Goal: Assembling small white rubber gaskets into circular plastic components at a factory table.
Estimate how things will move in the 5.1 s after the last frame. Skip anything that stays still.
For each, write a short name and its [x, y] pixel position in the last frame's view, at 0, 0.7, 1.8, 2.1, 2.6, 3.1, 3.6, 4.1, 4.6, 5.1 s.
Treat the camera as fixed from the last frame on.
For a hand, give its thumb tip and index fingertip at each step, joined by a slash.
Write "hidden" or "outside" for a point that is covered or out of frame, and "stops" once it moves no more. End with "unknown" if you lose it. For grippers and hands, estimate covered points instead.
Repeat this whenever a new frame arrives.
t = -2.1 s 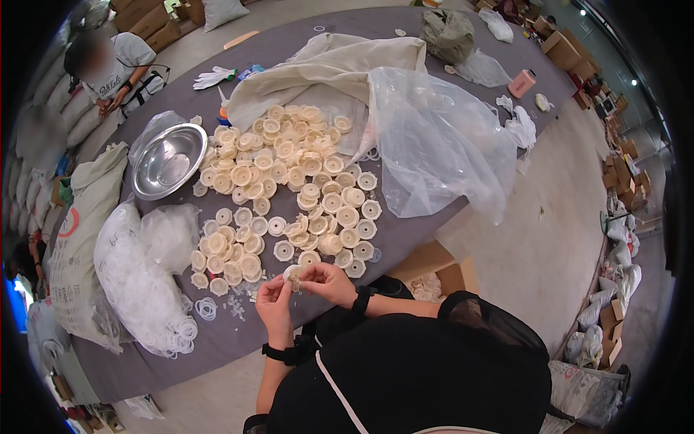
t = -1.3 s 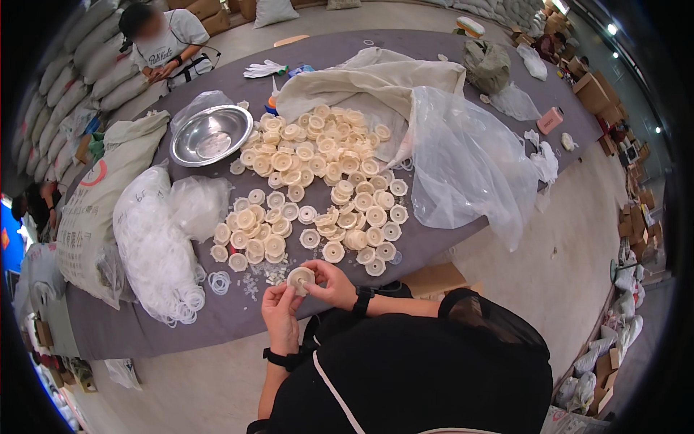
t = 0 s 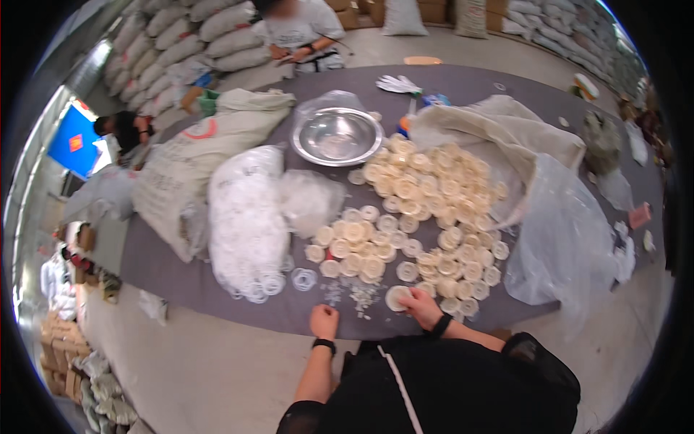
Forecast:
cream round plastic cap: [398, 298] [375, 323] [382, 353] [381, 353] [384, 346] [391, 348] [393, 353] [397, 337] [395, 261] [373, 266]
left hand: [331, 310]/[329, 311] [360, 314]/[358, 312] [371, 357]/[375, 342] [375, 357]/[373, 343] [378, 349]/[377, 337] [382, 352]/[382, 342] [384, 355]/[383, 347] [389, 341]/[387, 333] [388, 267]/[386, 266] [370, 300]/[369, 300]
right hand: [398, 298]/[395, 295] [382, 324]/[380, 313] [385, 349]/[381, 343] [386, 348]/[383, 343] [390, 343]/[387, 337] [395, 344]/[392, 338] [393, 351]/[395, 345] [400, 342]/[400, 328] [450, 320]/[448, 312] [457, 311]/[453, 308]

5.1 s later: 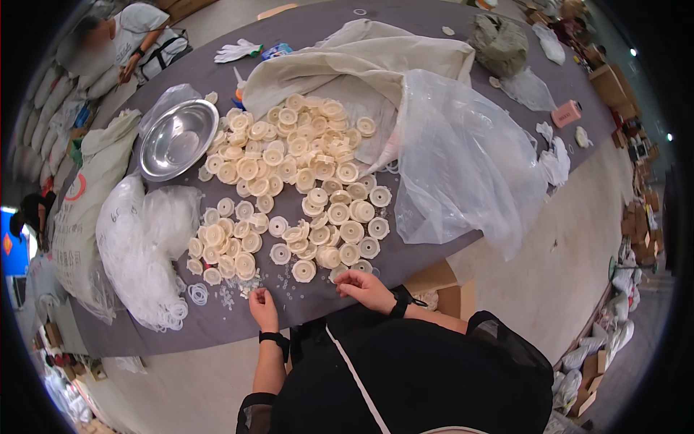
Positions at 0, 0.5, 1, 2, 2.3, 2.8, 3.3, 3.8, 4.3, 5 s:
left hand: [265, 291]/[264, 291] [272, 268]/[269, 261] [279, 274]/[271, 263] [223, 295]/[222, 294] [229, 285]/[228, 284] [257, 287]/[254, 286] [265, 284]/[261, 282] [291, 290]/[290, 282] [279, 284]/[287, 278] [275, 282]/[277, 281]
right hand: [342, 287]/[337, 283] [329, 288]/[324, 286] [303, 295]/[300, 293] [290, 291]/[289, 291] [297, 286]/[294, 285] [301, 290]/[296, 293] [294, 286]/[292, 288] [296, 273]/[293, 274] [292, 275]/[292, 275] [288, 279]/[283, 278]

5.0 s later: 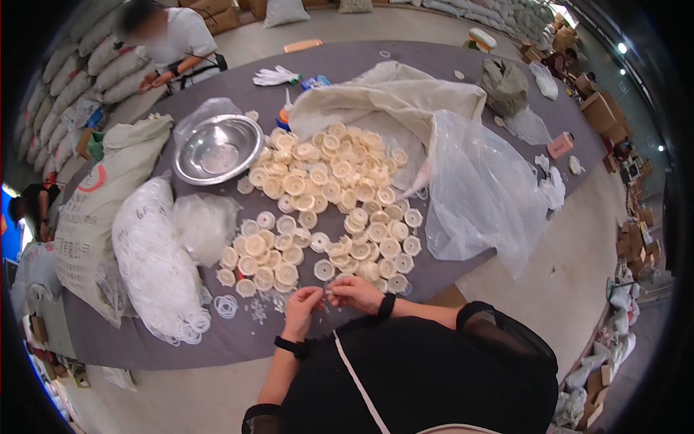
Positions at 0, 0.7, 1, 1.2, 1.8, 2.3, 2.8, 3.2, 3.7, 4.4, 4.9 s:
cream round plastic cap: [324, 270] [324, 270] [324, 270] [324, 270] [324, 270] [326, 279] [333, 285] [340, 292] [333, 299] [331, 278] [332, 281]
left hand: [319, 292]/[321, 291] [317, 286]/[317, 288] [322, 285]/[323, 286] [326, 288]/[328, 290] [317, 275]/[313, 272] [317, 284]/[314, 285] [325, 289]/[322, 290] [334, 297]/[330, 297] [323, 300]/[321, 301] [255, 312]/[252, 311] [257, 311]/[255, 309]
right hand: [335, 288]/[328, 288] [333, 288]/[329, 288] [335, 286]/[331, 285] [335, 288]/[330, 287] [347, 277]/[343, 274] [334, 285]/[330, 281] [337, 289]/[338, 274] [339, 295]/[338, 287] [333, 301]/[330, 297] [333, 277]/[327, 276] [333, 281]/[327, 280]

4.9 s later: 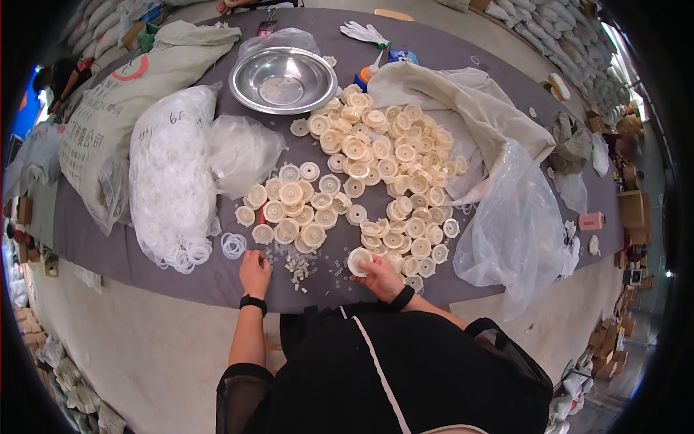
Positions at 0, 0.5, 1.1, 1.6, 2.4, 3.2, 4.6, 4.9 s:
cream round plastic cap: [360, 261] [347, 280] [359, 293] [358, 301] [356, 311] [356, 314] [346, 299] [333, 270]
left hand: [264, 261]/[263, 258] [336, 269]/[338, 264] [348, 285]/[348, 279] [349, 291]/[350, 286] [345, 312]/[352, 302] [346, 316]/[347, 309] [339, 306]/[338, 298] [332, 273]/[329, 269]
right hand: [361, 261]/[355, 257] [349, 283]/[350, 273] [366, 293]/[362, 285] [365, 301]/[363, 294] [361, 312]/[360, 305] [360, 316]/[360, 308] [352, 307]/[356, 296] [361, 293]/[361, 288]

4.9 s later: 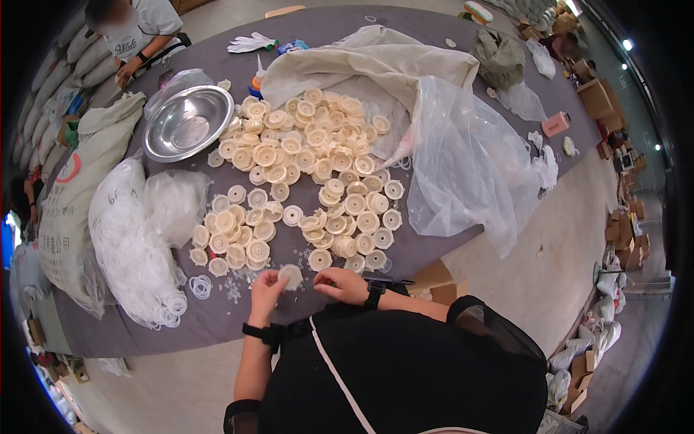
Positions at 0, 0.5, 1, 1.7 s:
cream round plastic cap: [290, 277] [266, 230] stops
left hand: [288, 280]/[285, 277] [268, 277]/[267, 277] [274, 295]/[269, 289] [303, 276]/[300, 269]

